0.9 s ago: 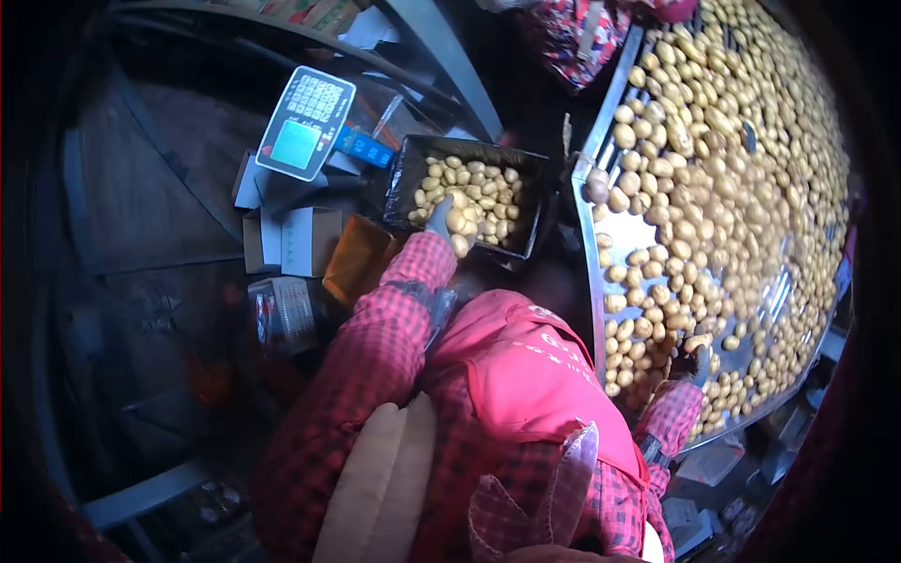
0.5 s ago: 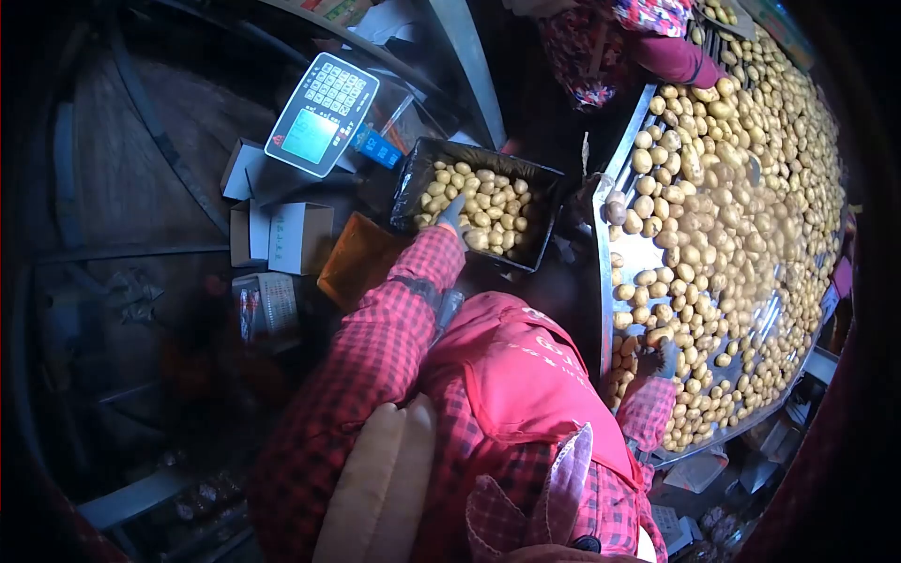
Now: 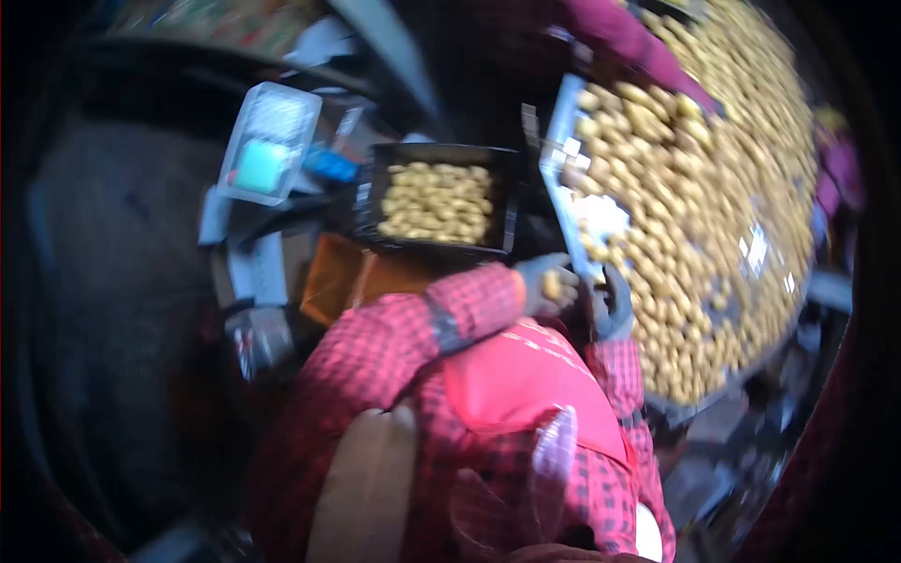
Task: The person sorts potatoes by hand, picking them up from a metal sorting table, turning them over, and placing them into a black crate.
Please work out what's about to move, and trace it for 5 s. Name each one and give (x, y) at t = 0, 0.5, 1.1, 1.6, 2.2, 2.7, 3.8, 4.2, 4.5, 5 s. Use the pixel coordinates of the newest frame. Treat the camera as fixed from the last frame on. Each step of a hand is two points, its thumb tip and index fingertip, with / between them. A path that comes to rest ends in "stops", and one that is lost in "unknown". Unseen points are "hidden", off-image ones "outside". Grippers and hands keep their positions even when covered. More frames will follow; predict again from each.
yellow potato: (552, 286) (571, 289) hidden hidden hidden hidden (654, 319) (664, 338) (656, 343) (632, 340)
yellow potato: hidden hidden hidden hidden hidden hidden (665, 293) (677, 314) (666, 325) (644, 320)
yellow potato: hidden hidden hidden hidden hidden hidden (666, 314) (675, 337) (667, 343) (645, 340)
left hand: (563, 253)/(570, 270) (586, 260)/(583, 283) (639, 311)/(636, 322) (631, 291)/(628, 301) (632, 286)/(629, 293) (656, 290)/(651, 296) (678, 271)/(674, 301) (679, 320)/(678, 328) (674, 315)/(668, 337) (658, 297)/(657, 328)
right hand: (591, 296)/(609, 273) (633, 334)/(661, 323) (662, 359)/(665, 353) (693, 356)/(713, 362) (652, 326)/(666, 305) (711, 264)/(723, 247) (698, 305)/(713, 281) (722, 350)/(725, 342) (692, 373)/(695, 369) (696, 332)/(698, 318)

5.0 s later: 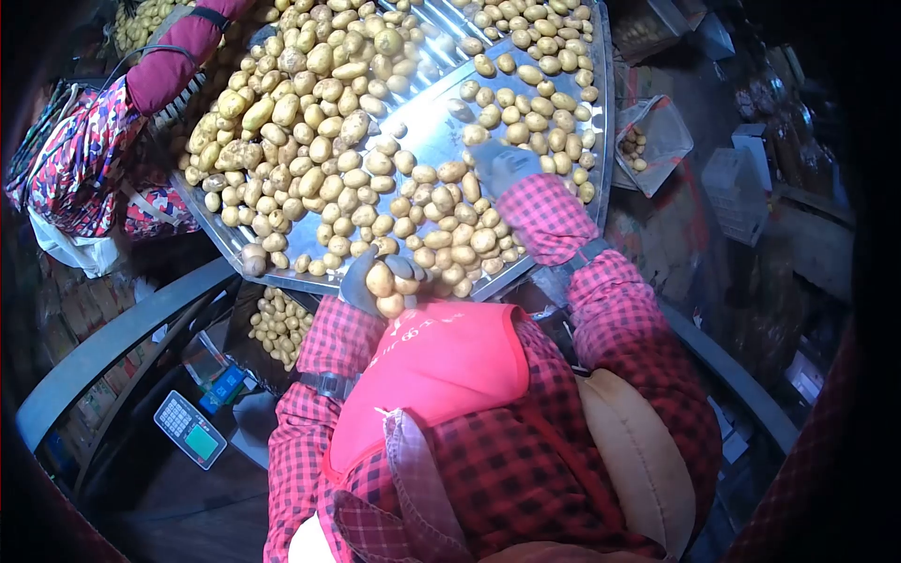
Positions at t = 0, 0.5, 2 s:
yellow potato: (390, 304) (387, 301) (340, 361)
yellow potato: (379, 279) (374, 278) (322, 344)
yellow potato: (405, 283) (402, 281) (346, 342)
yellow potato: hidden (400, 255) (338, 324)
left hand: (367, 247)/(405, 258) (371, 246)/(411, 240) (307, 319)/(338, 299)
right hand: (482, 167)/(470, 153) (444, 202)/(442, 163) (522, 157)/(532, 134)

